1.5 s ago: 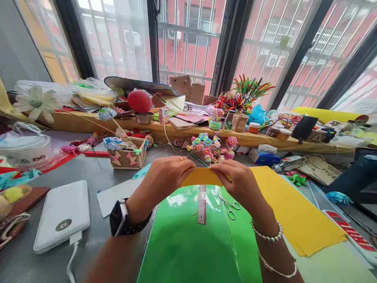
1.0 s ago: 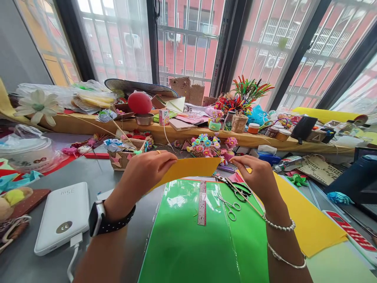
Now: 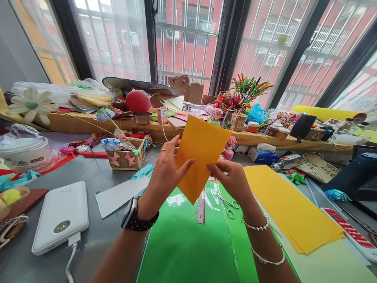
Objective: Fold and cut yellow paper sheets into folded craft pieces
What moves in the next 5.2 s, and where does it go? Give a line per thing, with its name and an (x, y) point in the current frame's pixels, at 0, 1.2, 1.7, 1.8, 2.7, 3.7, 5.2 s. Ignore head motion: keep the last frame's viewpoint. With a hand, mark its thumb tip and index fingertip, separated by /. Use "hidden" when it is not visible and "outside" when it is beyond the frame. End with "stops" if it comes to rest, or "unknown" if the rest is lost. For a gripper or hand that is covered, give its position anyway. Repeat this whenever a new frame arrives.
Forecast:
creased yellow paper sheet: (199, 156) (204, 174) (206, 168) (199, 158) (207, 156) (214, 167) (214, 191)
left hand: (193, 159)/(182, 137) (216, 182)/(206, 148) (193, 158)/(195, 141) (181, 150)/(193, 142) (185, 156)/(183, 150) (198, 176)/(203, 172) (197, 180)/(201, 177)
right hand: (208, 164)/(209, 174) (210, 172)/(204, 176) (222, 158)/(216, 160) (225, 156)/(220, 157) (235, 153)/(248, 138) (232, 159)/(225, 153) (224, 182)/(215, 178)

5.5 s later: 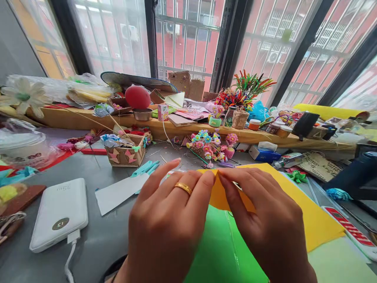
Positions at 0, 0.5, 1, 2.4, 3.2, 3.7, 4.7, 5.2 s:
creased yellow paper sheet: (220, 193) (226, 192) (227, 197) (225, 222) (237, 261) (211, 243) stops
left hand: (208, 187)/(215, 178) (216, 196)/(221, 185) (219, 195)/(223, 188) (212, 201)/(217, 200) (213, 218)/(218, 232) (202, 191)/(204, 198) (199, 185)/(204, 190) (203, 185)/(206, 190)
right hand: (226, 182)/(220, 177) (234, 185)/(222, 175) (231, 188)/(220, 181) (226, 200)/(216, 196) (251, 239)/(243, 230) (254, 189)/(251, 175) (248, 178)/(250, 180) (244, 176)/(248, 178)

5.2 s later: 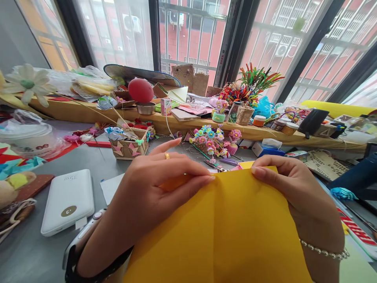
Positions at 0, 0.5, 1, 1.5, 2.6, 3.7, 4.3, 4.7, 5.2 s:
creased yellow paper sheet: (215, 232) (214, 232) (225, 177) (228, 189) (228, 204) (231, 212) (215, 249) (213, 248) (205, 198)
left hand: (208, 178)/(211, 183) (209, 179)/(210, 182) (211, 168)/(213, 170) (219, 172)/(225, 176) (221, 178)/(228, 182) (221, 183)/(224, 189) (221, 201)/(222, 208) (222, 200)/(222, 207) (202, 166)/(197, 154)
right hand: (250, 170)/(253, 173) (248, 169)/(250, 173) (240, 166)/(239, 157) (232, 177)/(226, 172) (234, 180)/(228, 182) (232, 190)/(227, 192) (228, 211)/(229, 217) (228, 210)/(232, 218) (236, 173)/(231, 179)

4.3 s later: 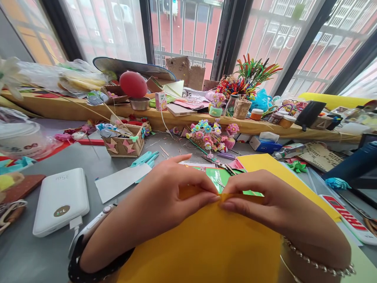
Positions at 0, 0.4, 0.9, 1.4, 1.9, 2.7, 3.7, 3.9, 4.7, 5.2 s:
creased yellow paper sheet: (209, 245) (207, 245) (200, 193) (198, 202) (197, 208) (198, 181) (207, 179) (208, 179) (208, 172) (208, 174)
left hand: (216, 196)/(217, 203) (216, 195)/(217, 202) (196, 161)/(191, 149) (195, 156)/(195, 158) (197, 156)/(198, 159) (175, 137)/(169, 135) (169, 140)/(164, 133) (170, 140)/(165, 134) (168, 138)/(161, 131) (168, 138)/(162, 131)
right hand: (223, 205)/(224, 212) (222, 205)/(227, 212) (231, 167)/(227, 173) (228, 173)/(229, 184) (226, 178)/(228, 188) (256, 149)/(253, 149) (263, 140)/(259, 136) (262, 140)/(258, 137) (258, 143)/(255, 138) (258, 142)/(252, 139)

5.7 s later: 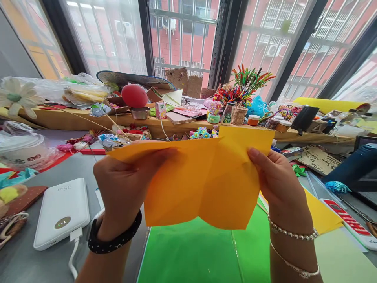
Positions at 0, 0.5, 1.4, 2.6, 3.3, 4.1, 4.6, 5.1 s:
creased yellow paper sheet: (206, 178) (207, 177) (206, 168) (208, 174) (207, 180) (205, 167) (205, 167) (206, 171)
left hand: (168, 151)/(161, 146) (169, 149)/(163, 145) (164, 143)/(160, 139) (182, 156)/(178, 147) (179, 155)/(179, 146) (176, 147)/(170, 140) (176, 148)/(168, 140) (177, 150)/(170, 142)
right hand: (250, 150)/(245, 146) (245, 153)/(241, 148) (244, 156)/(243, 149) (242, 155)/(242, 149) (243, 153)/(238, 149) (239, 159)/(237, 155) (237, 157)/(235, 153) (238, 154)/(238, 149)

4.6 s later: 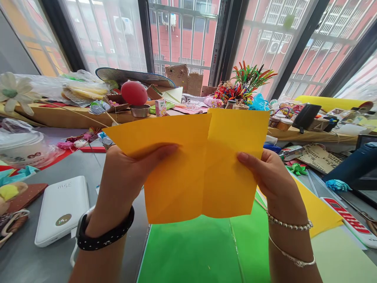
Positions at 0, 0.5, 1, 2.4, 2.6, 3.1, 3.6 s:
creased yellow paper sheet: (205, 165) (206, 169) (205, 172) (207, 174) (207, 174) (205, 152) (207, 160)
left hand: (176, 146)/(168, 137) (177, 147)/(170, 139) (174, 148)/(169, 141) (181, 153)/(174, 144) (182, 154)/(176, 146) (177, 146)/(166, 131) (177, 149)/(167, 137)

